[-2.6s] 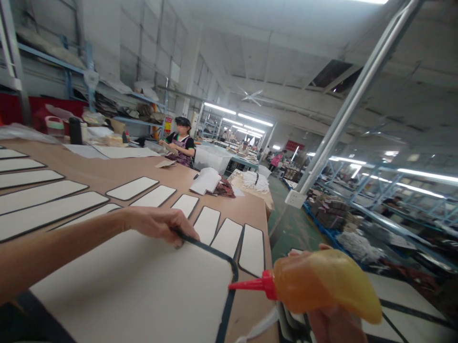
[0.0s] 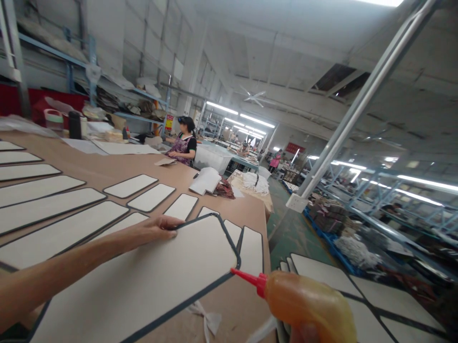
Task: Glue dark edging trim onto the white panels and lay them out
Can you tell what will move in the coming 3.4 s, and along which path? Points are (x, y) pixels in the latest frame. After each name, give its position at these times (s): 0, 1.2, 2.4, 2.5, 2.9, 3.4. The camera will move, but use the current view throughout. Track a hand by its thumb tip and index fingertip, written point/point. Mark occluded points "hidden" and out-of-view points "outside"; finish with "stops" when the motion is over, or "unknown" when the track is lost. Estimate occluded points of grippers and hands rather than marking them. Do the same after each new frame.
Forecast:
amber glue bottle with red nozzle: hidden (281, 296) hidden hidden hidden (258, 322)
large white panel with dark edging: (147, 281) (156, 288) (153, 293) (154, 294) (158, 289) (167, 282)
left hand: (181, 237)/(192, 232) (183, 236)/(187, 228) (187, 231)/(181, 230) (187, 230)/(182, 229) (189, 226)/(184, 224) (191, 222)/(186, 221)

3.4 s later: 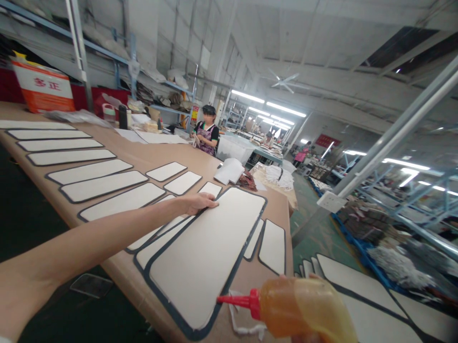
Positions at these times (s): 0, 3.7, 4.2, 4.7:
amber glue bottle with red nozzle: (299, 308) (276, 285) (303, 293) (333, 302)
large white panel with dark edging: (208, 255) (256, 239) (239, 247) (208, 234)
left hand: (224, 207)/(219, 206) (215, 252)/(215, 251) (245, 237)/(257, 226) (224, 222)/(236, 216)
right hand: (309, 293)/(306, 267) (279, 276)/(274, 261) unknown

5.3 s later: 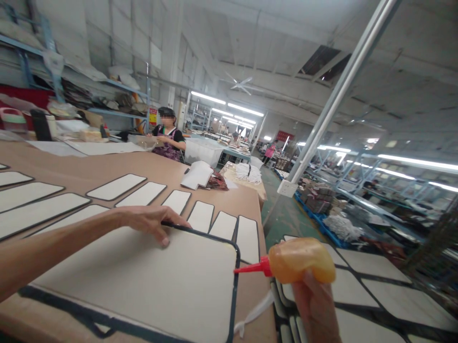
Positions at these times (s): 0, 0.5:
amber glue bottle with red nozzle: (298, 261) (301, 272)
right hand: (305, 265)/(308, 242) (309, 277)/(310, 246)

